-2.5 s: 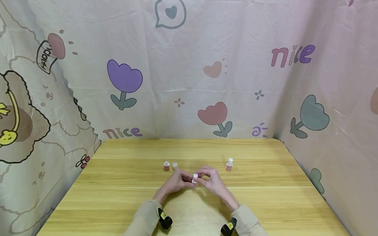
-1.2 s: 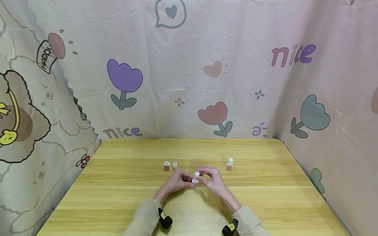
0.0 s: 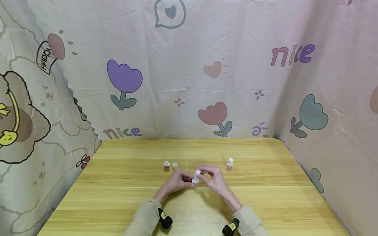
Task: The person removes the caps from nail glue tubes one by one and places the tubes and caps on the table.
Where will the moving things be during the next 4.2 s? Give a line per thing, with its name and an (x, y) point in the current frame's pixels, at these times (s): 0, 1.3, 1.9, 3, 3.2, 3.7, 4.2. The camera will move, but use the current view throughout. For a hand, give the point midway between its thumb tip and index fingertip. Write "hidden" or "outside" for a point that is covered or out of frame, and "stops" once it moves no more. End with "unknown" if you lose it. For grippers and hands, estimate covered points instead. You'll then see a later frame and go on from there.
white cap with brush: (198, 172) (206, 166) (208, 165) stops
right hand: (193, 175) (203, 166) (207, 165) (206, 168) stops

